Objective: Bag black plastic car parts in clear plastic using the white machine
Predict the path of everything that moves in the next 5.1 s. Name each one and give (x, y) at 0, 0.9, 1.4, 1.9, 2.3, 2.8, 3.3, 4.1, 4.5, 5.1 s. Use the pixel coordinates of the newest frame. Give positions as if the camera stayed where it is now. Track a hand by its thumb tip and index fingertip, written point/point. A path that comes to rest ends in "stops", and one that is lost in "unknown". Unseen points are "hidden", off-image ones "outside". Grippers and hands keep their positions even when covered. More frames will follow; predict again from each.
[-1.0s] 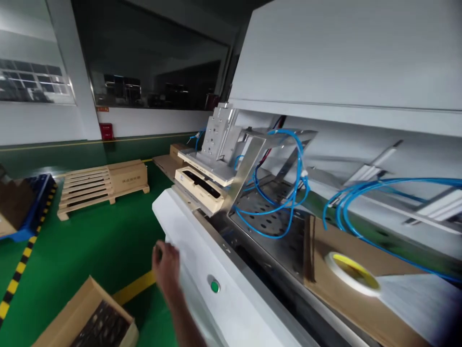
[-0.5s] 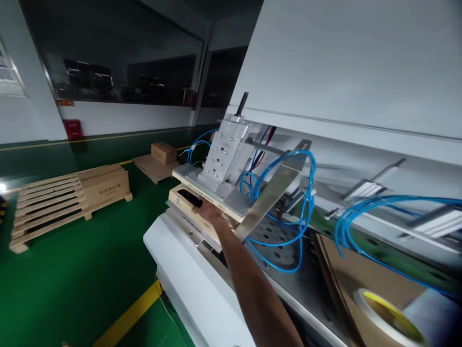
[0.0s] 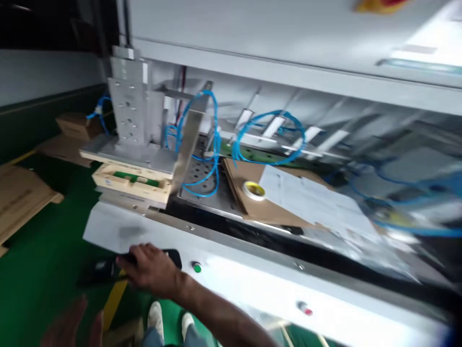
black plastic car trim panel: (130, 267) (268, 280) (267, 279) (263, 275) (258, 273) (257, 274) (259, 276) (265, 282) (260, 283) (253, 280)
left hand: (105, 309)/(103, 287) (242, 278)/(243, 259) (243, 276)/(248, 260) (220, 281)/(224, 271) (223, 266)/(222, 269) (218, 260)/(220, 264) (217, 258)/(218, 259) (241, 281)/(248, 266) (247, 281)/(253, 271) (247, 275)/(249, 268)
right hand: (127, 272)/(120, 255) (270, 310)/(262, 298) (271, 312)/(261, 302) (285, 311)/(275, 302) (285, 291)/(274, 286) (299, 273)/(291, 268) (266, 276)/(259, 262) (271, 294)/(263, 272) (271, 291)/(259, 274) (258, 278)/(257, 274)

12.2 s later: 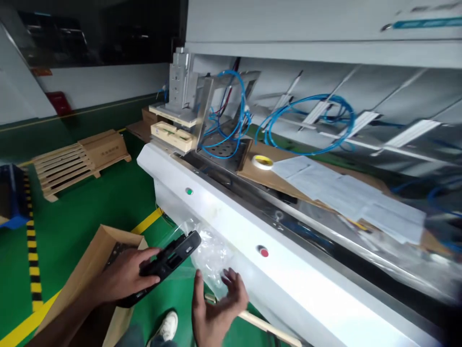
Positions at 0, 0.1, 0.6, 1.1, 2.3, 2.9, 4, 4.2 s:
black plastic car trim panel: (162, 265) (171, 259) (209, 214) (219, 186) (225, 212) (222, 212) (244, 205) (244, 207)
clear plastic bag: (172, 258) (182, 250) hidden hidden (232, 202) (229, 197) (219, 196) (219, 196)
left hand: (156, 276)/(158, 250) (164, 268)/(168, 243) (201, 222)/(213, 216) (220, 184)/(218, 190) (232, 184)/(226, 185) (205, 182)/(206, 176) (205, 181)/(203, 176) (209, 177)/(208, 169)
right hand: (202, 276)/(235, 274) (214, 275)/(241, 271) (214, 223)/(209, 210) (222, 200)/(223, 191) (225, 227)/(230, 206) (220, 227)/(232, 206) (234, 208)/(244, 201) (234, 209)/(246, 201)

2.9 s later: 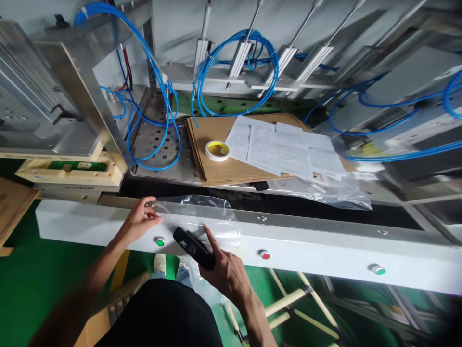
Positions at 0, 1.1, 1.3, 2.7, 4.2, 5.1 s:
black plastic car trim panel: (203, 254) (225, 237) (226, 238) (170, 200) (73, 154) (70, 166)
left hand: (161, 216)/(156, 201) (160, 220)/(152, 208) (163, 215)/(154, 200) (146, 227)/(150, 217) (87, 217)/(98, 212) (91, 221)/(82, 208)
right hand: (208, 261)/(206, 224) (213, 237)/(214, 208) (212, 237)/(214, 206) (183, 210)/(192, 192) (82, 159)/(87, 148) (124, 246)/(118, 232)

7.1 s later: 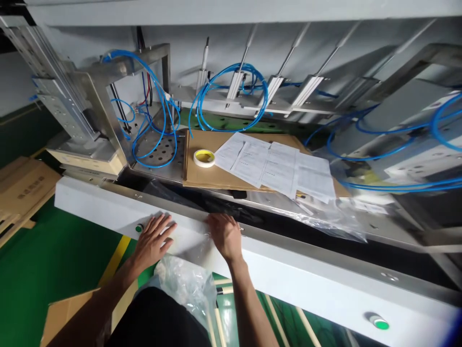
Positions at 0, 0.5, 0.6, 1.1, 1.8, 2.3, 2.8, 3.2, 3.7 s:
clear plastic bag: (184, 212) (191, 220) (191, 219) (197, 235) (179, 223) stops
left hand: (170, 237)/(176, 225) (170, 235)/(177, 225) (170, 235)/(177, 224) (177, 236)/(184, 219) (150, 222)/(158, 215) (151, 219)/(154, 215) (145, 220)/(148, 217) (141, 219)/(146, 217) (145, 227)/(150, 218)
right hand: (209, 215)/(205, 217) (208, 213)/(213, 219) (208, 212)/(214, 218) (224, 217)/(230, 215) (198, 235)/(205, 213) (198, 241)/(203, 215) (206, 241)/(210, 230) (208, 242)/(212, 228) (219, 243)/(223, 233)

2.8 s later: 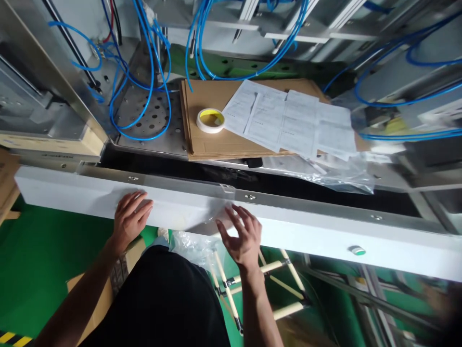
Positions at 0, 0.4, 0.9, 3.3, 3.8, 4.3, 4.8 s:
black car part in clear wrapping: hidden hidden hidden (121, 303) (119, 318) (116, 346) (187, 308)
left hand: (149, 206)/(153, 203) (144, 205)/(151, 203) (151, 213)/(155, 204) (126, 303)/(123, 306) unknown
right hand: (221, 218)/(226, 206) (223, 217)/(227, 204) (234, 217)/(238, 207) unknown

